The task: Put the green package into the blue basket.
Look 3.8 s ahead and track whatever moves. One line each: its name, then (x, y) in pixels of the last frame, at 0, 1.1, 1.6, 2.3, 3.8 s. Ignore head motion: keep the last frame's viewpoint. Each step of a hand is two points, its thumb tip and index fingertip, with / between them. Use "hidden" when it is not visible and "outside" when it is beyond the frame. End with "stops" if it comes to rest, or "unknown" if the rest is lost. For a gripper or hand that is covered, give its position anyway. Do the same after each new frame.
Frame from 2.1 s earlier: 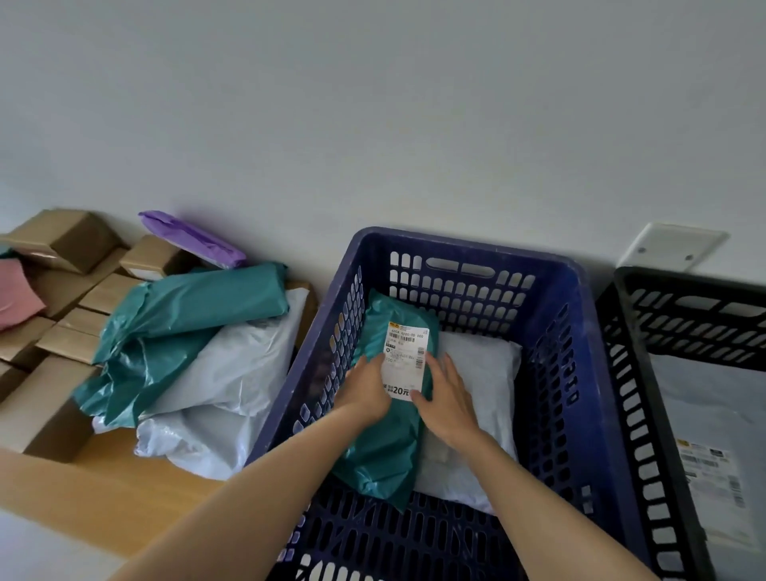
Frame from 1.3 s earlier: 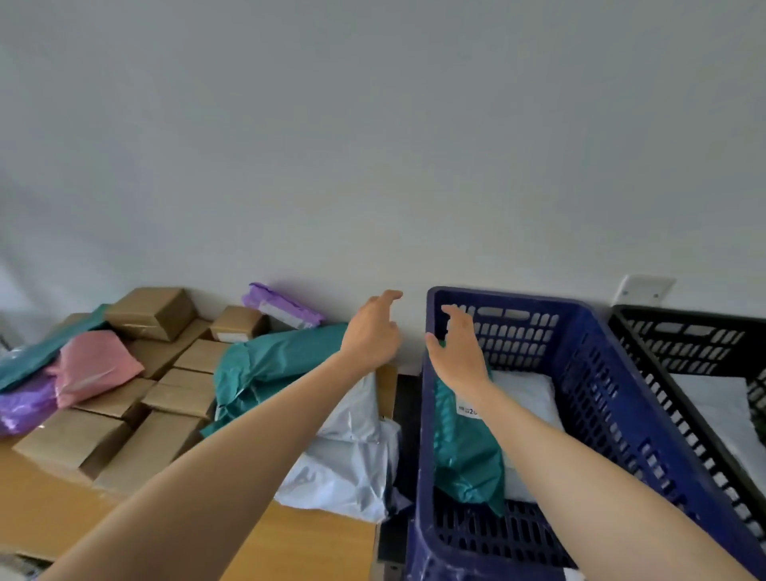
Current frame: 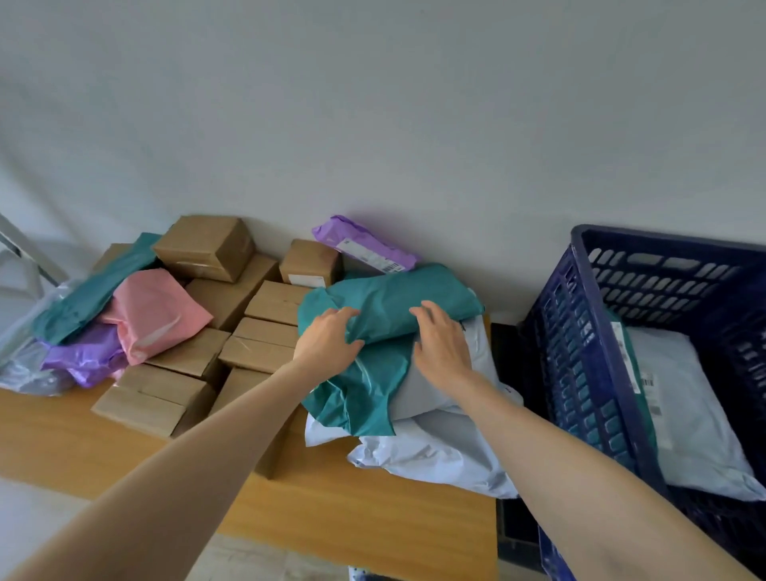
wide green mailer bag: (390, 303) (393, 291) (359, 259) (229, 269) (269, 287)
left hand: (362, 337)/(356, 306) (377, 303)/(377, 273) (316, 261)/(320, 248) (161, 263)/(168, 255) (173, 249)/(189, 208)
right hand: (424, 337)/(415, 303) (408, 298)/(410, 281) (354, 268)/(356, 249) (212, 273)/(277, 226) (259, 277)/(302, 241)

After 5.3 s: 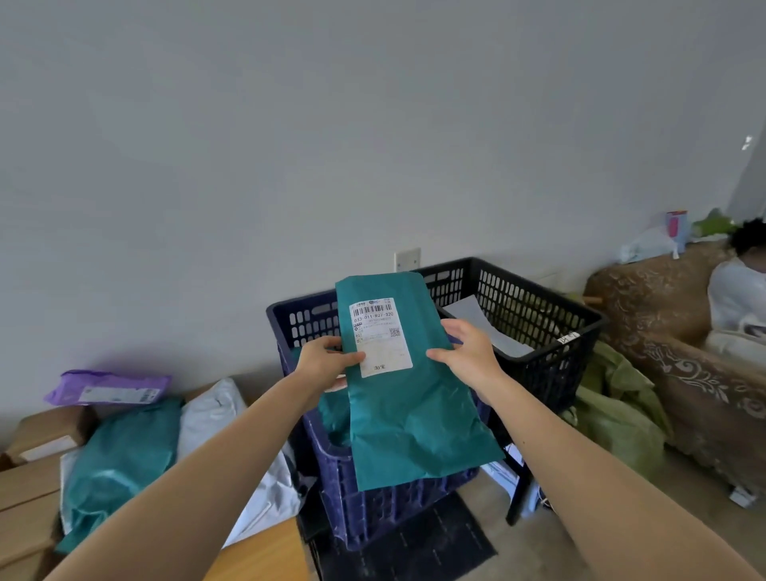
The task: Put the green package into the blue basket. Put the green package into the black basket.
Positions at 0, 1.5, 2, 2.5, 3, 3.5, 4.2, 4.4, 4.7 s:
wide green mailer bag: (405, 381) (383, 377) (382, 379) (382, 371) stops
left hand: (363, 355)/(348, 343) (358, 368)/(340, 369) (359, 377)/(346, 368) (334, 351)/(331, 339) (259, 327)/(258, 311) (78, 411)/(88, 386) (49, 491)/(61, 475) (60, 482)/(68, 474) (87, 465)/(88, 476)
right hand: (425, 351)/(438, 322) (374, 361)/(383, 347) (373, 369)/(376, 353) (367, 346)/(371, 339) (300, 309)/(304, 302) (196, 374)/(206, 362) (155, 438)/(168, 424) (153, 433)/(165, 420) (147, 434)/(157, 423)

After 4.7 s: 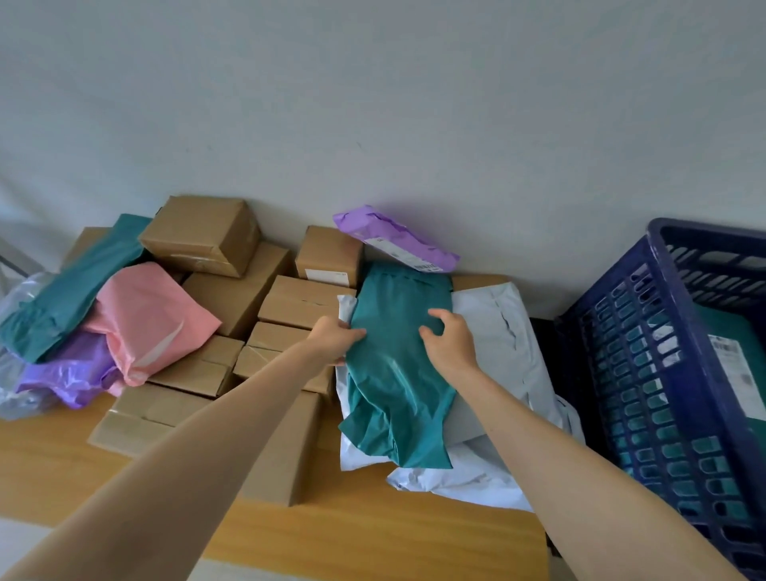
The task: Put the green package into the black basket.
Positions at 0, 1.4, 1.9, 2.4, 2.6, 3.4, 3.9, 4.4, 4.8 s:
long crumpled green mailer bag: (399, 363) (304, 343) (249, 371) (130, 359) (51, 348) (55, 401) outside outside outside
left hand: (362, 329)/(358, 336) (342, 325)/(335, 335) (222, 317)/(236, 280) (84, 317)/(110, 264) (2, 309)/(24, 250) (43, 330)/(57, 261) (480, 559)/(505, 455) outside outside
right hand: (422, 325)/(429, 309) (369, 279)/(353, 291) (294, 326)/(312, 319) (181, 304)/(218, 269) (117, 300)/(170, 251) (151, 361)/(177, 316) outside unknown

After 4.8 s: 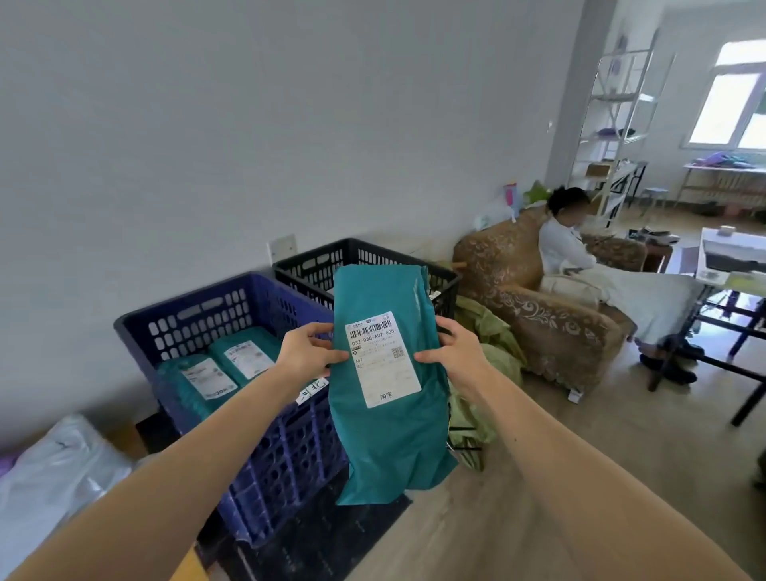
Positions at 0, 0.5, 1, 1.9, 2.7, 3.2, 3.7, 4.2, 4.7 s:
long crumpled green mailer bag: (390, 381) (405, 290) (407, 260) (382, 286) (378, 294) stops
left hand: (347, 355)/(337, 330) (369, 284)/(360, 271) (373, 264)/(358, 256) (358, 302)/(342, 301) (355, 312)/(348, 303) (356, 313)/(340, 309) (348, 289)/(333, 283) (348, 287)/(329, 278) (284, 340)/(251, 331)
right hand: (413, 359)/(427, 320) (416, 280)/(420, 258) (406, 256)/(402, 241) (370, 290)/(370, 281) (364, 298)/(358, 288) (362, 297)/(357, 289) (361, 274)/(354, 267) (352, 277)/(341, 270) (293, 312)/(270, 306)

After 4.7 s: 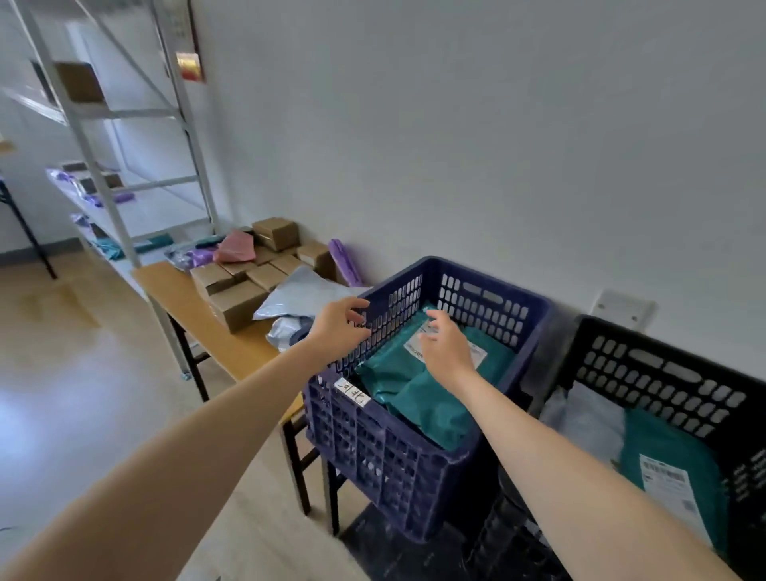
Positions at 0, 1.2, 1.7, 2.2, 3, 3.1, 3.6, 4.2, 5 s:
flat green mailer bag: (211, 241) (211, 241) (211, 241) (211, 241) (211, 241) (211, 241) (227, 238) (216, 221) (223, 212)
left hand: (369, 332)/(367, 303) (172, 236)/(173, 223) (180, 223)/(182, 212) (177, 219)/(183, 212) (205, 228)/(212, 228) (208, 231)/(215, 231) (215, 238)/(221, 241) (214, 214)/(223, 216) (220, 212)/(228, 210)
right hand: (425, 331)/(427, 310) (224, 235)/(227, 224) (223, 224)/(227, 216) (214, 222)/(221, 216) (229, 230)/(237, 227) (230, 232)/(237, 229) (231, 235)/(242, 233) (227, 212)/(233, 223) (231, 212)/(235, 210)

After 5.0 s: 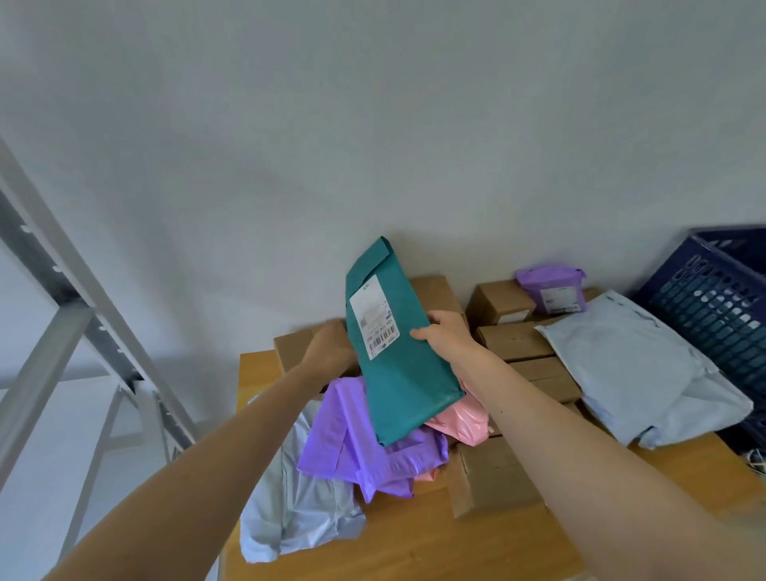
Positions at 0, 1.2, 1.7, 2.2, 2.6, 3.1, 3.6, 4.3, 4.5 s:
flat green mailer bag: (395, 345) (330, 285) (342, 262) (456, 292) (633, 359) outside outside outside outside
left hand: (360, 352)/(363, 335) (320, 243)/(316, 235) (303, 217)/(295, 214) (414, 280)/(409, 249) (600, 349)/(583, 303) outside outside outside outside
right hand: (413, 334)/(409, 324) (369, 284)/(434, 224) (386, 280)/(412, 248) (498, 316)/(525, 283) (696, 393)/(729, 354) outside outside outside outside

